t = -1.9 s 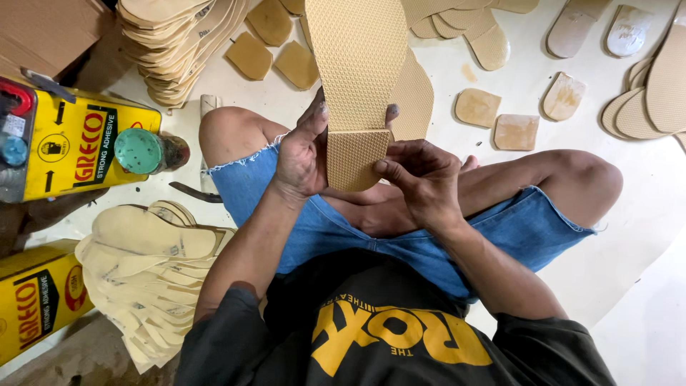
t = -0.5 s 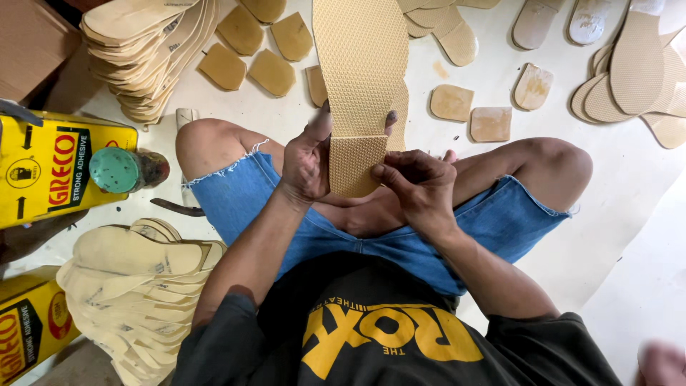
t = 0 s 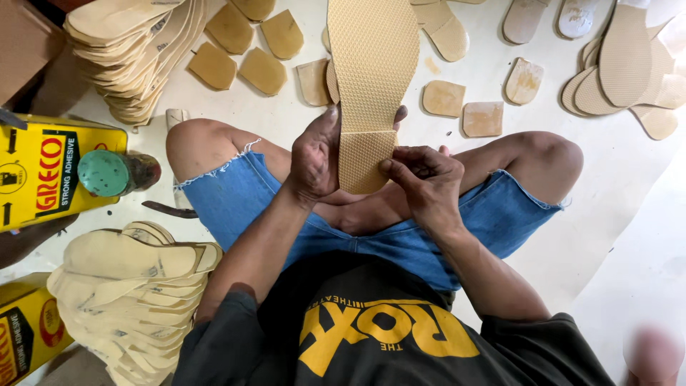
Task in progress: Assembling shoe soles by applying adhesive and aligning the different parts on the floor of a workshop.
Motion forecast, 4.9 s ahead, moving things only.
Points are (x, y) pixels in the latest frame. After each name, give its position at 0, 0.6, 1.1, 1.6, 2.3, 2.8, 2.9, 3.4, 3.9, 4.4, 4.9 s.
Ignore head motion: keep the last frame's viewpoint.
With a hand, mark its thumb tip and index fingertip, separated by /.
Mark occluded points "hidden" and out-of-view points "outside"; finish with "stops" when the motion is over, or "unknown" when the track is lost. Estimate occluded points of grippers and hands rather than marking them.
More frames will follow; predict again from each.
tan textured shoe sole: (371, 75) (372, 96) (360, 90) (379, 94) (387, 121) (408, 92) (403, 97) (441, 74) (442, 99) (401, 78) (426, 28)
tan rubber heel piece: (366, 162) (363, 169) (366, 161) (377, 156) (380, 180) (397, 143) (395, 152) (436, 118) (433, 159) (409, 118) hidden
left hand: (345, 110)/(375, 85) (379, 144)/(386, 104) (368, 134)/(364, 83) (380, 135)/(373, 91) (399, 150)/(382, 159) (402, 111)/(390, 141) (403, 110)/(388, 138) (448, 86)/(435, 119) (465, 111)/(457, 128) (424, 82)/(428, 60) (424, 87)/(393, 58)
right hand: (384, 158)/(394, 147) (381, 169)/(390, 161) (408, 151)/(421, 140) (385, 158)/(380, 142) (401, 149)/(407, 171) (404, 133)/(409, 124) (400, 130)/(402, 133) (424, 137)/(442, 124) (443, 122)/(437, 144) (417, 123)/(399, 150) (417, 125)/(421, 113)

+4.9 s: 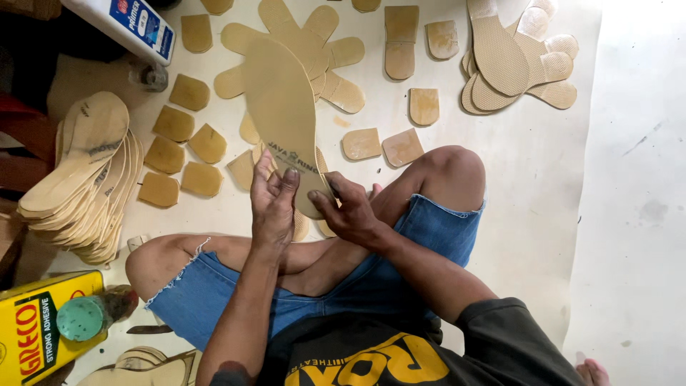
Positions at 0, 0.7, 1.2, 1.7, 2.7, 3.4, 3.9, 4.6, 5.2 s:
tan textured shoe sole: (285, 123) (318, 155) (305, 180) (375, 120) (400, 5) outside outside (323, 25) (396, 32)
tan rubber heel piece: (401, 23) (401, 23) (401, 23) (401, 23) (401, 23) (401, 23) (401, 23) (402, 27) (445, 46)
tan rubber heel piece: (400, 60) (400, 60) (400, 60) (400, 60) (400, 60) (416, 62) (437, 38) hidden hidden
tan heel piece with whitish glue: (442, 40) (442, 40) (442, 40) (442, 40) (442, 40) (442, 40) (436, 42) (436, 62) (437, 77)
left hand: (298, 168)/(271, 152) (323, 185)/(326, 185) (287, 183)/(297, 210) (263, 190)/(275, 181) (393, 4)/(392, 7) outside outside (323, 38)/(313, 6) (390, 80)/(375, 67)
right hand: (314, 195)/(316, 183) (358, 158)/(327, 176) (320, 190)/(318, 205) (373, 122)/(380, 105) (424, 25)/(419, 34) (414, 45)/(409, 48) (430, 42)/(446, 11) (397, 46)/(415, 11) (436, 69)/(462, 32)

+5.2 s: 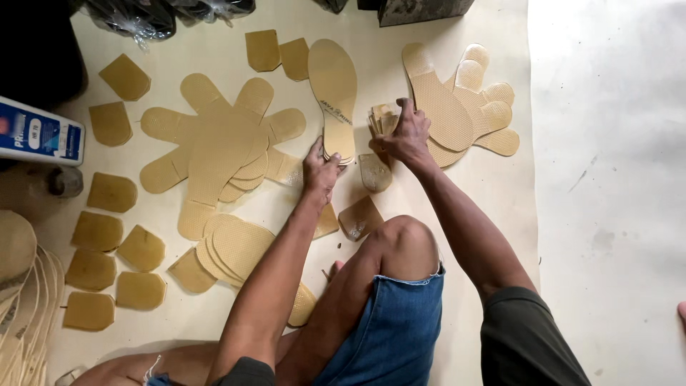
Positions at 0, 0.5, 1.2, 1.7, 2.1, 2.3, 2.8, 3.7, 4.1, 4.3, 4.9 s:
tan textured shoe sole: (217, 166) (217, 166) (217, 166) (217, 166) (218, 161) (162, 145) (153, 296) (122, 335) (139, 335) (139, 340) (140, 351)
tan rubber heel piece: (385, 118) (377, 134) (188, 349) (260, 219) (270, 210) (263, 210) (234, 253) (210, 377) outside outside outside
left hand: (334, 156)/(317, 141) (273, 247)/(269, 227) (167, 366)/(177, 282) (217, 222)/(196, 202) (210, 188)/(185, 170) (156, 169)/(138, 151) (129, 308)/(158, 280) outside/(116, 346) outside/(130, 350) outside/(128, 354) outside/(130, 365)
right hand: (380, 142)/(400, 104) (361, 155)/(388, 110) (183, 378)/(165, 346) (274, 229)/(275, 216) (266, 230)/(270, 205) (262, 231)/(263, 208) (246, 259)/(251, 238) (233, 377)/(237, 352) (240, 373)/(243, 349) (240, 376)/(244, 351) outside/(242, 359)

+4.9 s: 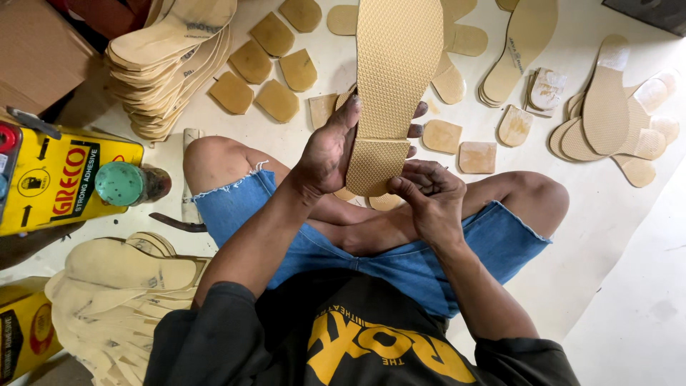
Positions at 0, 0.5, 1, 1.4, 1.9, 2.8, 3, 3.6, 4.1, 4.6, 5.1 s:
tan textured shoe sole: (394, 80) (394, 82) (397, 84) (395, 87) (396, 87) (391, 91) (392, 97) (375, 106) (359, 111) (374, 114) (390, 135)
tan rubber heel piece: (377, 167) (377, 170) (378, 172) (378, 172) (378, 172) (381, 170) (383, 172) (383, 159) (370, 154) (379, 163) (378, 182)
left hand: (358, 98)/(395, 80) (361, 100)/(402, 86) (363, 100)/(416, 103) (362, 102)/(414, 104) (363, 101)/(415, 106) (358, 101)/(407, 100) (356, 108)/(405, 106) (392, 142)/(394, 107) (375, 136)/(370, 102) (384, 147)/(385, 132) (388, 157)/(371, 166)
right hand: (392, 180)/(404, 164) (392, 184)/(404, 167) (393, 185)/(403, 169) (394, 186)/(405, 169) (394, 186)/(405, 171) (398, 178)/(412, 176) (398, 177)/(413, 175) (414, 174)/(422, 168) (404, 182)/(411, 164) (397, 167)/(398, 167) (391, 160)/(400, 173)

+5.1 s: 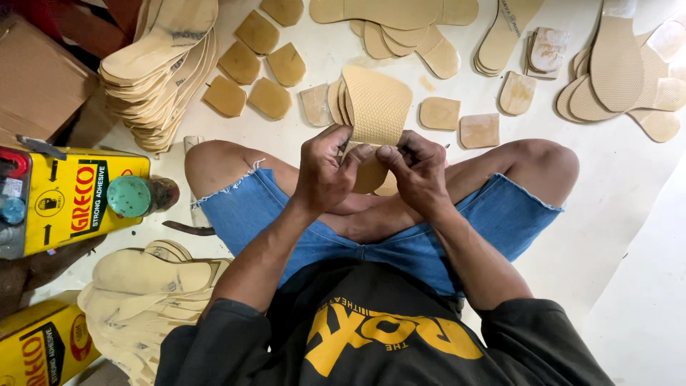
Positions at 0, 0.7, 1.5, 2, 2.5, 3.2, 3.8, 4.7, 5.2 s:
tan textured shoe sole: (375, 120) (348, 107) (344, 109) (350, 105) (362, 105) outside outside stops
tan textured shoe sole: (413, 10) (413, 10) (413, 10) (413, 10) (413, 10) (413, 10) outside (324, 139) (299, 174)
tan rubber heel piece: (368, 169) (363, 141) hidden hidden hidden hidden hidden hidden hidden
left hand: (373, 143)/(358, 154) (358, 131)/(357, 110) (336, 128)/(354, 127) (348, 116)/(366, 129) (366, 133)/(361, 142) (214, 144)/(210, 130) (214, 138)/(209, 127) (350, 158)/(360, 145) (305, 169)/(321, 161)
right hand: (380, 146)/(391, 158) (371, 151)/(371, 145) (381, 125)/(369, 147) (384, 127)/(372, 147) (378, 134)/(376, 141) (527, 10)/(539, 11) (423, 1)/(442, 6) outside (534, 64)/(567, 40)

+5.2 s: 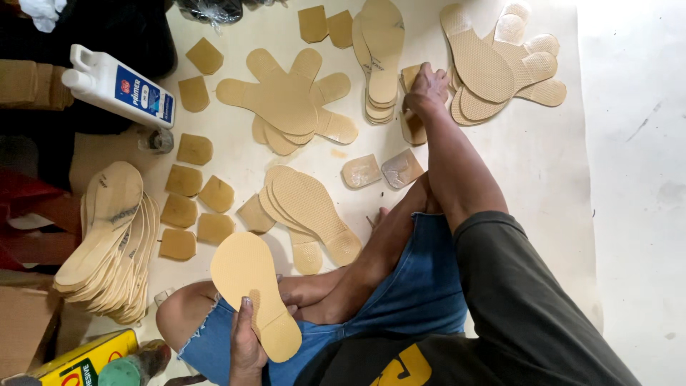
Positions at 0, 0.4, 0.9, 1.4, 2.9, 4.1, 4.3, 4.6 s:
tan textured shoe sole: (255, 293) (252, 285) (244, 259) (227, 202) (234, 208) stops
tan rubber heel piece: (416, 79) (420, 42) (339, 90) (320, 199) (286, 258) stops
left hand: (246, 298)/(265, 276) (231, 293)/(264, 269) (216, 282)/(245, 251) (208, 240)/(218, 211) (205, 249)/(224, 221) (217, 250)/(235, 225) (216, 248)/(237, 223) (215, 248)/(240, 221)
right hand: (410, 103)/(424, 75) (405, 57)/(430, 41) (353, 111)/(345, 100) (326, 222)/(324, 204) (302, 269)/(305, 250) (303, 271)/(307, 253) (302, 274)/(308, 259) (299, 275)/(315, 268)

